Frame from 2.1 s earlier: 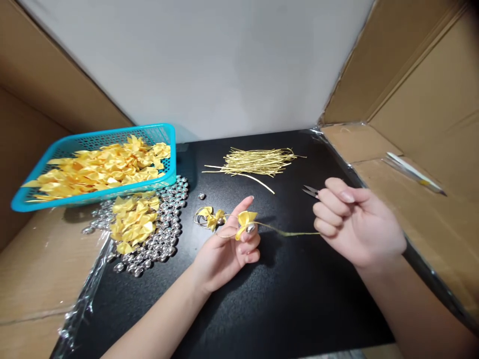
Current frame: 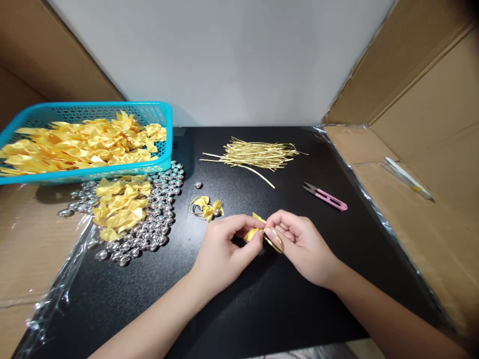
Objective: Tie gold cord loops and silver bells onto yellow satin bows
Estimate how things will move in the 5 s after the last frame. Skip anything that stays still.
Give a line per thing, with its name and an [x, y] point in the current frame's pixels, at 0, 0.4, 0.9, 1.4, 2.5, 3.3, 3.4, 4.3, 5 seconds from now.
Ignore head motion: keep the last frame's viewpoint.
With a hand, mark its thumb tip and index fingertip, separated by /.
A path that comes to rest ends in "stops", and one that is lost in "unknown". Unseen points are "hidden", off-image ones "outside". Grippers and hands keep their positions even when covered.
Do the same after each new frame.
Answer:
sewing needle with gold thread: hidden hidden hidden hidden hidden [271, 234] [270, 234] [268, 240] [266, 245]
left hand: [261, 231]/[266, 234] [264, 226]/[254, 205] [273, 234]/[275, 227] [273, 233]/[278, 233] [264, 223]/[269, 225] [263, 232]/[267, 228] [261, 232]/[266, 228] [264, 235]/[268, 230] [265, 227]/[266, 228]
right hand: [263, 230]/[269, 239] [267, 231]/[270, 239] [268, 231]/[268, 237] [267, 233]/[269, 241] [265, 229]/[270, 240] [267, 236]/[280, 256] [265, 238]/[279, 256] [266, 240]/[279, 258] [265, 243]/[280, 262]

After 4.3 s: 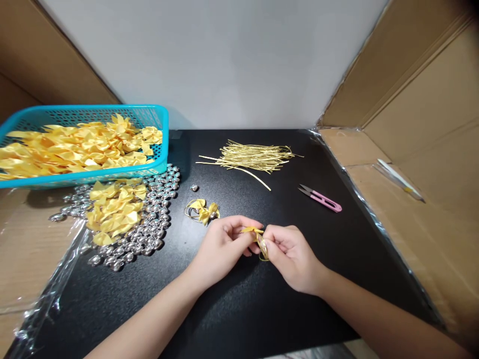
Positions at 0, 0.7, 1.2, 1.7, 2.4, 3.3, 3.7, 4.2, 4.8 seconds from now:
yellow satin bow with cord loop and bell: [255, 234] [253, 235] [253, 226] [249, 216] [248, 225] [323, 207] [287, 177] [252, 241] [254, 240]
sewing needle with gold thread: [263, 242] [261, 248] [277, 237] [336, 208] [251, 259] [350, 173] [343, 132] [322, 181] [258, 225]
left hand: [260, 238]/[263, 232] [261, 229]/[261, 230] [252, 216]/[261, 219] [251, 219]/[253, 210] [251, 215]/[249, 222] [262, 226]/[256, 232] [269, 235]/[239, 192] [255, 233]/[271, 217] [260, 233]/[274, 226]
right hand: [261, 242]/[274, 260] [261, 246]/[275, 264] [279, 221]/[284, 239] [416, 166]/[423, 172] [249, 260]/[243, 263] unknown

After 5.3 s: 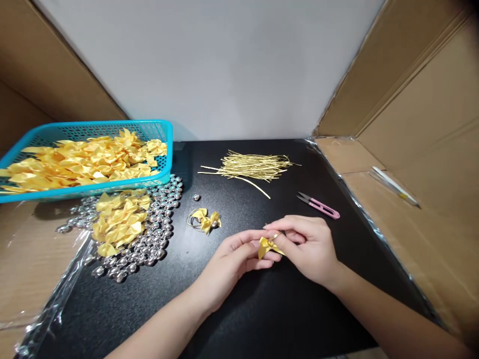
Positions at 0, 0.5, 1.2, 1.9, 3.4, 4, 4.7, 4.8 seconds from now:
yellow satin bow with cord loop and bell: [266, 245] [263, 235] [259, 235] [257, 231] [260, 240] stops
sewing needle with gold thread: hidden hidden hidden hidden [275, 239] [275, 240] [268, 229] [267, 227]
left hand: [270, 244]/[277, 239] [262, 231]/[263, 239] [254, 238]/[260, 238] [264, 258]/[253, 221] [254, 244]/[258, 247] [256, 245]/[258, 248] [254, 246]/[258, 251] [252, 245]/[257, 250]
right hand: [272, 231]/[264, 233] [267, 247]/[266, 255] [265, 232]/[265, 237] [264, 231]/[263, 236] [268, 238]/[263, 243] [265, 241]/[264, 245] [262, 239]/[262, 239] [263, 235]/[265, 238]

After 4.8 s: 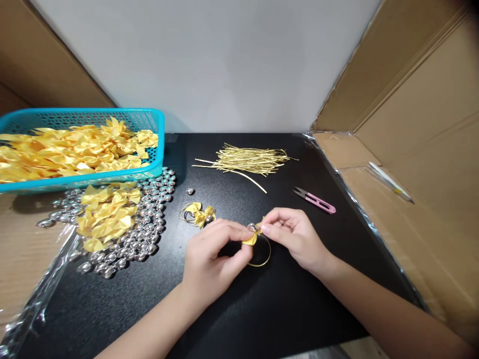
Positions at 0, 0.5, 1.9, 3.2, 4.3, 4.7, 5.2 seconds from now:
yellow satin bow with cord loop and bell: [254, 236] [246, 224] [247, 221] [243, 219] [242, 217] [243, 218] [247, 221]
sewing needle with gold thread: [263, 221] [292, 223] [222, 137] [251, 234] [251, 233] [249, 238] [254, 240]
left hand: [247, 240]/[252, 245] [243, 228]/[243, 232] [241, 227]/[245, 228] [241, 224]/[242, 228] [243, 223]/[238, 224] [244, 226]/[239, 226] [249, 229]/[243, 227]
right hand: [258, 230]/[261, 233] [314, 195]/[309, 203] [212, 110]/[210, 132] [251, 229]/[249, 231] [259, 242]/[253, 226] [243, 238]/[243, 240] [249, 233]/[253, 244]

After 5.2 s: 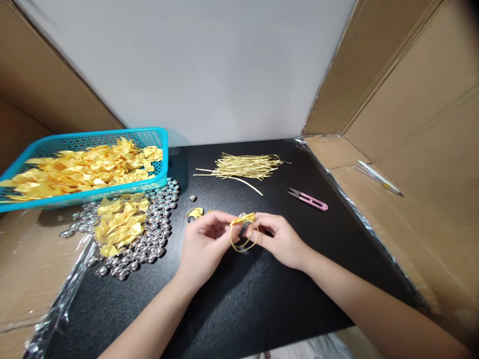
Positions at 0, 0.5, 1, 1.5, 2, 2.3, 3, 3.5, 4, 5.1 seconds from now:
yellow satin bow with cord loop and bell: [243, 220] [227, 207] [225, 206] [242, 219] [250, 227] [251, 227] [250, 227] [253, 230] [255, 226] [255, 233]
sewing needle with gold thread: [251, 237] [256, 221] [275, 208] [258, 223] [255, 210] stops
left hand: [245, 227]/[240, 226] [229, 211]/[225, 212] [225, 211]/[222, 210] [239, 218]/[238, 220] [249, 226]/[242, 231] [249, 225]/[242, 236] [250, 228]/[243, 235] [252, 237]/[252, 243] [254, 240]/[252, 237] [259, 236]/[266, 236]
right hand: [246, 231]/[250, 241] [267, 224]/[279, 236] [286, 205]/[292, 217] [266, 233]/[265, 238] [261, 228]/[254, 220] [262, 227]/[260, 232] [268, 229]/[258, 227] [259, 226]/[258, 232] [264, 224]/[263, 233] [258, 229]/[260, 236]

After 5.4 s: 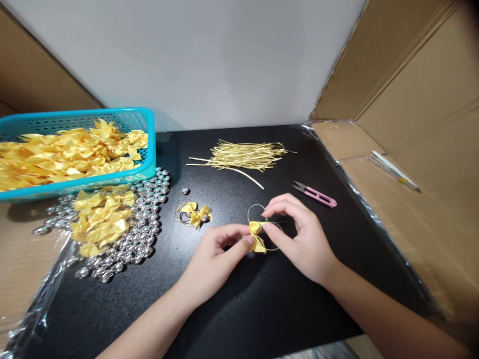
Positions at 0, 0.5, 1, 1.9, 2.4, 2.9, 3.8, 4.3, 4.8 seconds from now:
sewing needle with gold thread: [257, 205] [257, 207] [256, 207] [258, 207] [256, 207] [257, 207] [256, 207] [264, 215] [257, 209]
left hand: [257, 238]/[266, 240] [252, 235]/[266, 248] [254, 235]/[265, 247] [255, 242]/[270, 228] [255, 237]/[267, 240] [256, 240]/[264, 249] [253, 235]/[250, 234] [251, 233]/[246, 237] [253, 232]/[251, 236]
right hand: [268, 224]/[264, 223] [261, 234]/[258, 242] [260, 236]/[258, 242] [266, 228]/[266, 237] [261, 246]/[262, 244] [273, 233]/[269, 230] [260, 236]/[257, 239] [285, 206]/[283, 198] [256, 236]/[259, 229]

